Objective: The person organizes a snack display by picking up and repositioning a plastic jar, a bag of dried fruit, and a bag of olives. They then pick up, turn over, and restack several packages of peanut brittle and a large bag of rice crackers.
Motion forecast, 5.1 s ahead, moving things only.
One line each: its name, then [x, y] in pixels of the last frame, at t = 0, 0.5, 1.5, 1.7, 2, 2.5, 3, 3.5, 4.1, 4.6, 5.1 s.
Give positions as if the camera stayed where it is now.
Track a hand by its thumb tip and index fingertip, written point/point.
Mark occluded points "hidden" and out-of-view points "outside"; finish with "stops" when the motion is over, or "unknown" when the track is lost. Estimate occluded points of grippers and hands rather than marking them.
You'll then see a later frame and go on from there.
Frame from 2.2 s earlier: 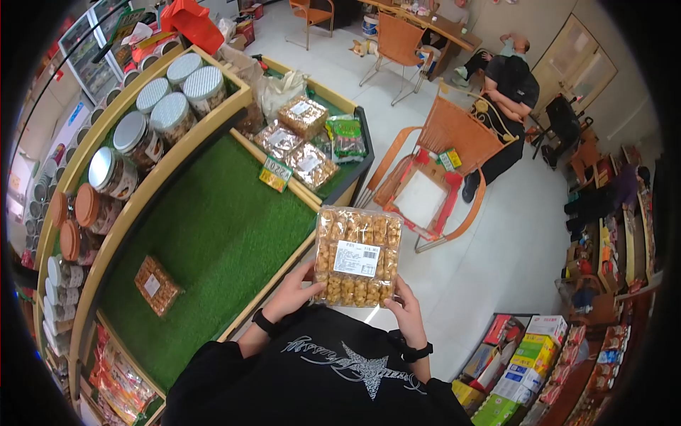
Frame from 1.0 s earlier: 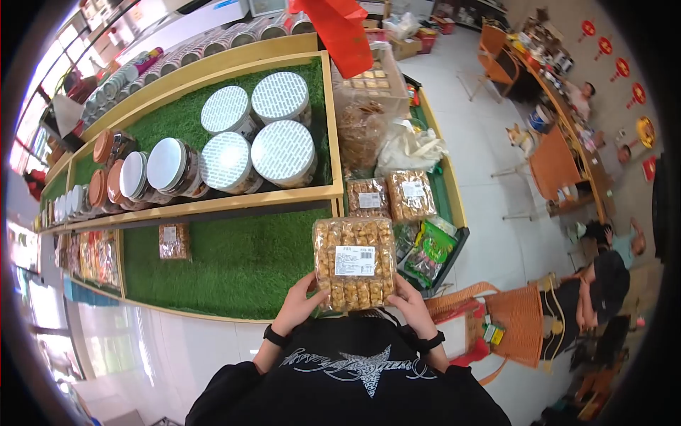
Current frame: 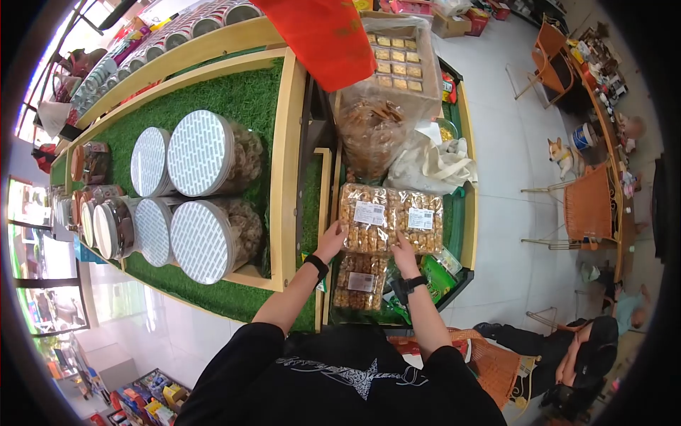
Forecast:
left hand: [347, 231]/[342, 223] [356, 239]/[350, 230] [267, 335]/[269, 324] [267, 347]/[268, 335] [246, 365]/[244, 352] [211, 404]/[207, 395] [215, 412]/[213, 405] [172, 375]/[170, 368] [156, 328]/[157, 320] [137, 280]/[142, 272] [151, 238]/[157, 232]
right hand: [392, 245]/[398, 230] [370, 268]/[373, 257] [356, 260]/[361, 247] [357, 286]/[354, 285] [345, 326]/[345, 324] [244, 372]/[243, 368] [221, 368]/[222, 364] [184, 322]/[186, 320] [194, 299]/[196, 297] [168, 276]/[173, 272] [170, 253]/[184, 243]

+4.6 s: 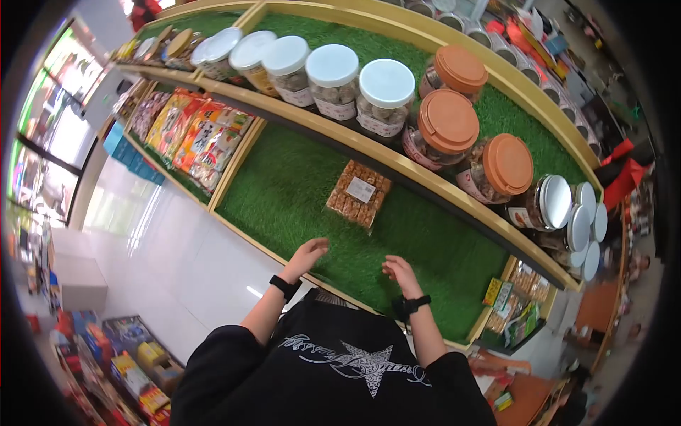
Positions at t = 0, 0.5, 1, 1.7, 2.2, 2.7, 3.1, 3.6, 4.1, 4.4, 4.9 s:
clear package of peanut brittle with white label: [359, 194] [356, 200] [357, 236] [442, 337] [486, 378] [516, 353] [522, 339] [524, 322] [510, 310] stops
left hand: [324, 249]/[328, 239] [333, 197]/[330, 193] [334, 242]/[330, 248] [421, 341]/[415, 337] [467, 379]/[469, 367] [500, 356]/[500, 346] [509, 346]/[504, 340] [517, 329]/[512, 329] [505, 326]/[496, 317] [496, 333]/[486, 329] [450, 381]/[443, 370]
right hand: [388, 262]/[386, 258] [369, 231]/[381, 225] [367, 263]/[373, 265] [445, 361]/[441, 357] [469, 403]/[470, 399] [502, 381]/[503, 376] [520, 363]/[518, 361] [527, 338]/[523, 338] [511, 332]/[506, 325] [510, 331]/[505, 325] [489, 345]/[488, 338]

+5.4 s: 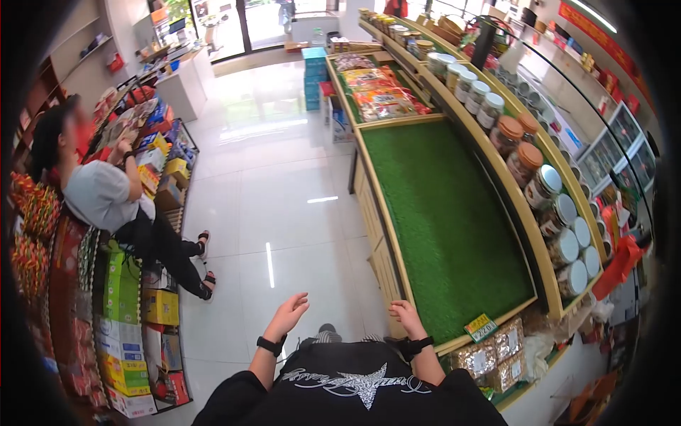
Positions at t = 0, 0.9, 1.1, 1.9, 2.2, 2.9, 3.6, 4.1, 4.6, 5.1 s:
large orange-red bag of snow rice crackers: [388, 103] [388, 103] [388, 103] [388, 103] [388, 103] [388, 103] [388, 103] [385, 107] [380, 122] [380, 114]
left hand: [308, 305]/[307, 294] [318, 208]/[316, 204] [330, 198]/[327, 196] [294, 135]/[294, 134] [279, 130]/[279, 130] [306, 93]/[306, 95] [347, 87]/[349, 89] [361, 92]/[362, 95] [358, 104]/[359, 105] [363, 93]/[361, 98]
right hand: [394, 305]/[392, 303] [407, 216]/[404, 217] [405, 207]/[402, 208] [357, 145]/[354, 148] [344, 133]/[344, 136] [367, 103]/[366, 105] [385, 122]/[385, 125] [379, 112]/[378, 117] [372, 119]/[376, 131] [377, 117]/[376, 122]

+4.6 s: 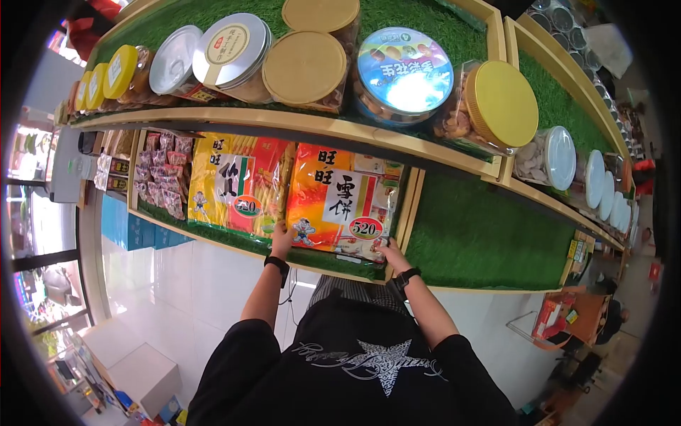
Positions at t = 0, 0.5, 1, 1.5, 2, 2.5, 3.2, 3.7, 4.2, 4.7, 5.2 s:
large orange-red bag of snow rice crackers: [343, 202] [342, 204] [346, 217] [378, 238] [485, 310] [514, 358] [562, 345] [571, 333] [581, 341] [586, 335] [601, 309]
left hand: [292, 228]/[286, 220] [289, 223]/[289, 226] [295, 243]/[301, 239] [316, 276]/[320, 262] [432, 316]/[436, 303] [492, 348]/[495, 339] [548, 327]/[549, 322] [558, 317]/[558, 312] [563, 327]/[566, 320] [573, 326]/[574, 318] [586, 300]/[587, 295]
right hand: [374, 247]/[383, 238] [381, 240]/[380, 238] [383, 253]/[385, 244] [412, 279]/[414, 267] [482, 344]/[476, 338] [482, 386]/[480, 379] [522, 376]/[521, 373] [533, 364]/[531, 366] [552, 367]/[550, 369] [555, 360]/[552, 363] [573, 336]/[572, 340]

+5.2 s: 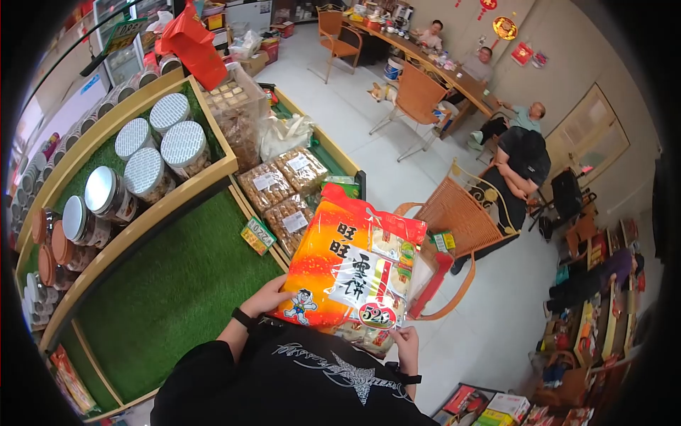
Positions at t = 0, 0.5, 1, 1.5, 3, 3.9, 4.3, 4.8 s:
large orange-red bag of snow rice crackers: [351, 271] [312, 221] [295, 171] [294, 186] [291, 210] stops
left hand: [296, 294]/[301, 278] [278, 260]/[276, 246] [278, 209]/[271, 203] [291, 232]/[272, 230] outside outside [318, 407]/[316, 405] outside
right hand: [391, 330]/[399, 333] [374, 254]/[382, 255] [348, 175]/[353, 175] [340, 194]/[343, 195] [273, 382]/[270, 383] [186, 424]/[185, 424] [172, 423]/[173, 423] outside

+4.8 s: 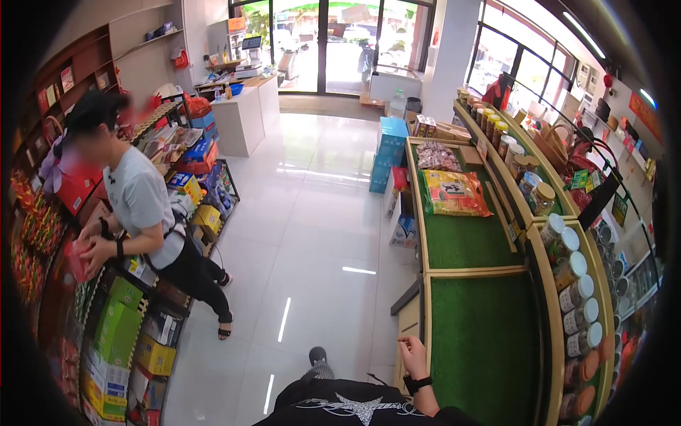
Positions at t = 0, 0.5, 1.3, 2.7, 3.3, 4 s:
left hand: [289, 409]/[288, 404] [261, 391]/[258, 388] [363, 237]/[362, 236] [367, 170]/[367, 172] [410, 157]/[412, 159] [431, 171]/[431, 174]
right hand: [403, 343]/[403, 341] [377, 310]/[377, 308] [438, 241]/[437, 241] [412, 184]/[413, 186] [443, 197]/[445, 201] [431, 212]/[432, 218]

